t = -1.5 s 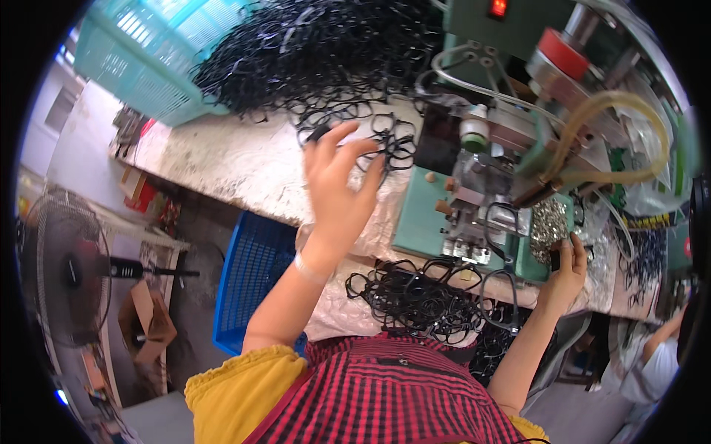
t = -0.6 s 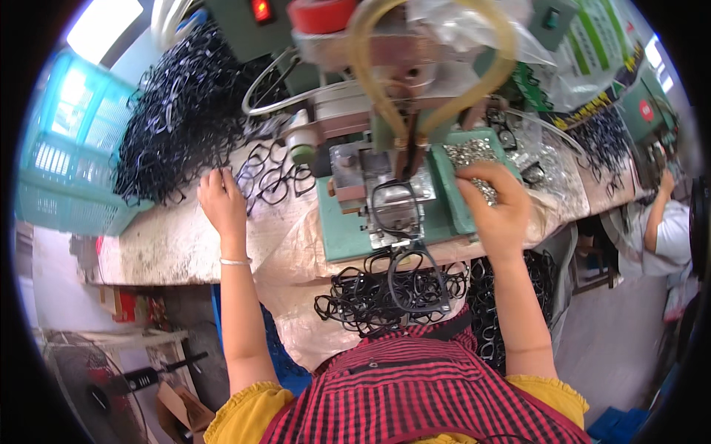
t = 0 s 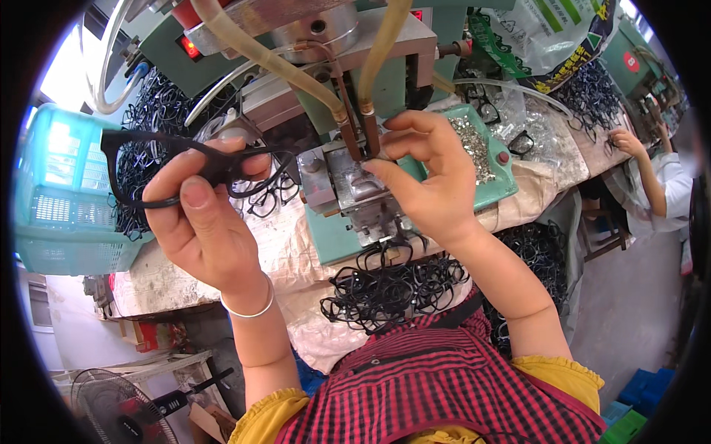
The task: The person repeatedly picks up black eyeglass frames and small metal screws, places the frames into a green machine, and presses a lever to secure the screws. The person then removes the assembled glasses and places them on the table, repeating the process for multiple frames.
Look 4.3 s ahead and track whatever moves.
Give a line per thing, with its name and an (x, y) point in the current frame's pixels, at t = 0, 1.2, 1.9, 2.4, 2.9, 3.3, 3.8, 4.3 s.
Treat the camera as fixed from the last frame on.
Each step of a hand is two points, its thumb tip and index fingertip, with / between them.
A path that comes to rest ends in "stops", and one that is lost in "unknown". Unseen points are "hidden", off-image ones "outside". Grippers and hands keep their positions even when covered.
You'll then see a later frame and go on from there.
black eyeglass frame: (202, 169) (381, 242) (381, 242) (381, 242) hidden hidden hidden hidden
black eyeglass frame: hidden hidden (227, 210) (201, 215) (202, 229) (202, 178) (375, 252) (373, 244)
left hand: (189, 192)/(195, 154) (193, 212)/(188, 210) (214, 199)/(216, 198) (199, 222)/(202, 202) (188, 252)/(188, 226) (202, 197)/(200, 167) (360, 255)/(367, 246) (371, 270)/(372, 257)
right hand: (376, 164)/(391, 124) (465, 151)/(464, 146) (435, 164)/(433, 152) (379, 165)/(389, 124) (412, 149)/(410, 141) (369, 173)/(388, 148) (467, 152)/(469, 123) (458, 154)/(461, 149)

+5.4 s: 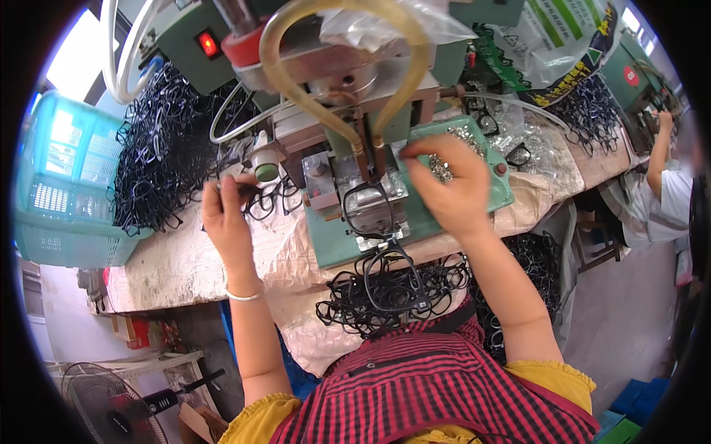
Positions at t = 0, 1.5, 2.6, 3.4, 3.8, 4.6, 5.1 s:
black eyeglass frame: (239, 191) (388, 245) (388, 245) hidden hidden hidden hidden
black eyeglass frame: hidden (270, 200) (266, 229) (385, 244) (389, 287) stops
pile of black eyeglass frames: (391, 297) (391, 297) (391, 297) (391, 297) (391, 297) (385, 299) (481, 316)
left hand: (226, 183)/(238, 194) (330, 310)/(311, 286) (256, 214)/(256, 216) (391, 257)/(391, 242) (351, 269)/(343, 258) (327, 325)/(335, 317) (463, 325)/(468, 318)
right hand: (419, 169)/(417, 158) (470, 185)/(472, 182) (395, 167)/(407, 138) (491, 162)/(496, 143) (477, 186)/(481, 183) (519, 188)/(520, 179) (401, 167)/(403, 142)

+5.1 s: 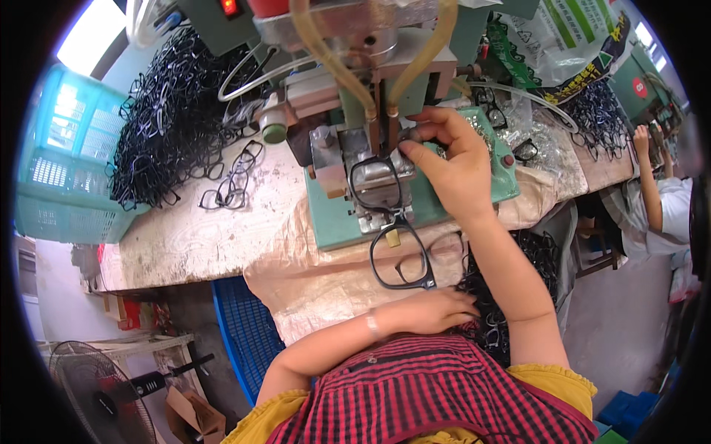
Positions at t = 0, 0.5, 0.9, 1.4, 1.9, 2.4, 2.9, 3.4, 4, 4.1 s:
black eyeglass frame: hidden (230, 124) (234, 110) (394, 220) (389, 224) (389, 224) (389, 224) (389, 224) hidden hidden
black eyeglass frame: hidden hidden hidden hidden hidden hidden (225, 197) (208, 152) (389, 228) (390, 228)
left hand: (461, 319)/(467, 312) (226, 128)/(237, 98) (225, 119)/(240, 94) (393, 239)/(404, 224) (298, 269)/(289, 253) (236, 159)/(240, 152) (225, 176)/(224, 178) (207, 155)/(214, 133) (389, 241)/(395, 227) (390, 242)/(395, 228)
right hand: (409, 147)/(412, 121) (381, 148)/(396, 107) (384, 147)/(398, 107) (496, 160)/(505, 137) (471, 160)/(474, 154) (475, 147)/(478, 146) (449, 180)/(447, 168) (378, 150)/(396, 107) (489, 177)/(491, 171) (489, 176)/(492, 170)

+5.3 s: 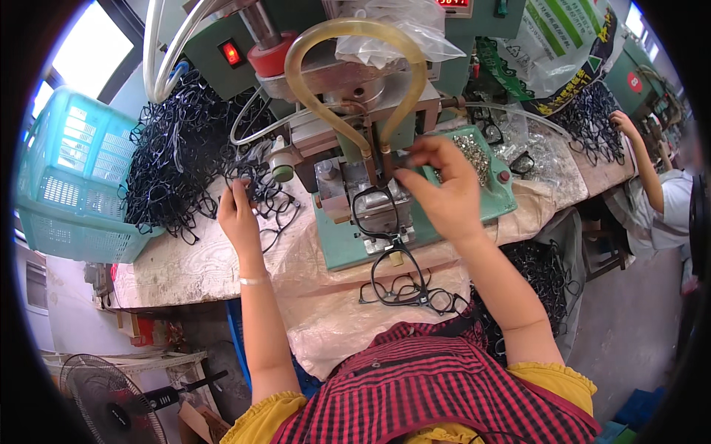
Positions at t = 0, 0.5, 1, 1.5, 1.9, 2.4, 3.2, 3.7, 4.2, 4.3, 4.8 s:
black eyeglass frame: (238, 189) (232, 193) (390, 247) (393, 247) (393, 247) (393, 247) hidden hidden hidden hidden hidden
black eyeglass frame: hidden hidden hidden hidden hidden (256, 200) (388, 240) (392, 247) stops
left hand: (237, 182)/(250, 188) (238, 204)/(246, 178) (392, 258)/(395, 245) (264, 258)/(261, 252) (236, 168)/(229, 180) (250, 199)/(256, 195) (399, 288)/(386, 297) (343, 288)/(333, 275) (211, 191)/(217, 188) (190, 196)/(203, 199) (267, 197)/(269, 194)
right hand: (406, 177)/(412, 151) (383, 188)/(396, 146) (483, 197)/(483, 189) (485, 180)/(485, 167) (469, 171)/(468, 164) (401, 173)/(404, 154) (478, 166)/(486, 144) (462, 169)/(466, 167) (486, 183)/(485, 175) (498, 194)/(498, 185) (400, 174)/(403, 154)

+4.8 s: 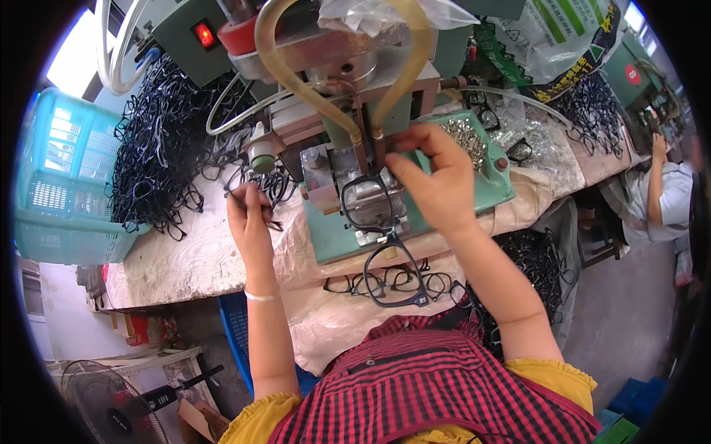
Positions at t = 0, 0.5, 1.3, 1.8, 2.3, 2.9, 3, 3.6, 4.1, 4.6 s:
black eyeglass frame: (251, 204) (172, 229) (382, 242) (382, 242) (382, 242) (382, 242) (382, 242) hidden hidden hidden
black eyeglass frame: hidden hidden hidden hidden (241, 197) (232, 223) (250, 233) (381, 241) stops
left hand: (252, 188)/(255, 185) (142, 198)/(191, 187) (343, 282)/(371, 281) (262, 204)/(260, 197) (257, 208)/(252, 205) (216, 210)/(231, 200) (229, 225)/(252, 206) (377, 217)/(400, 238) (368, 259)/(397, 272) (248, 176)/(239, 174)
right hand: (393, 162)/(396, 140) (376, 180)/(386, 136) (456, 159)/(461, 155) (478, 164)/(478, 157) (455, 189)/(452, 177) (372, 180)/(382, 136) (384, 196)/(390, 137) (483, 156)/(483, 146) (459, 185)/(460, 180) (460, 167)/(462, 159)

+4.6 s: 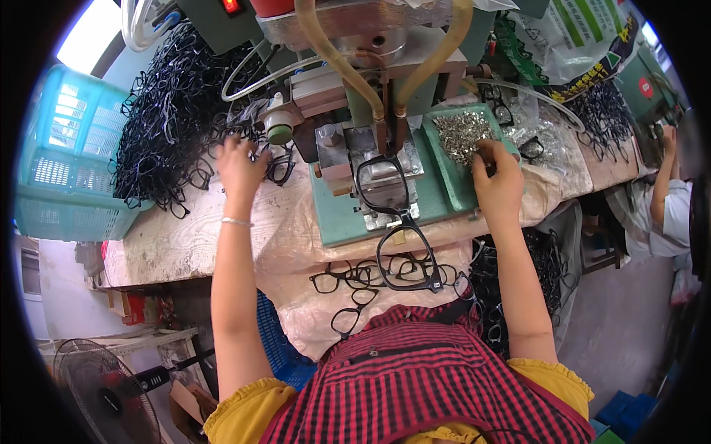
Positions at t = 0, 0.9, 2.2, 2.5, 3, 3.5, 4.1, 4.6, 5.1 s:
black eyeglass frame: hidden (210, 170) (402, 225) (402, 225) (402, 225) hidden hidden hidden hidden
black eyeglass frame: hidden hidden hidden hidden (268, 196) (390, 228) stops
left hand: (260, 151)/(250, 148) (191, 186)/(198, 158) (236, 178)/(226, 171) (245, 184)/(244, 188) (254, 178)/(269, 194) (431, 322)/(389, 281) (436, 323)/(403, 275) (257, 198)/(253, 185) (201, 179)/(196, 178)
right hand: (477, 160)/(481, 152) (396, 150)/(419, 100) (480, 153)/(482, 146) (519, 192)/(521, 182) (410, 147)/(421, 117) (412, 156)/(422, 106) (468, 153)/(475, 151) (480, 146)/(478, 143) (506, 189)/(505, 178)

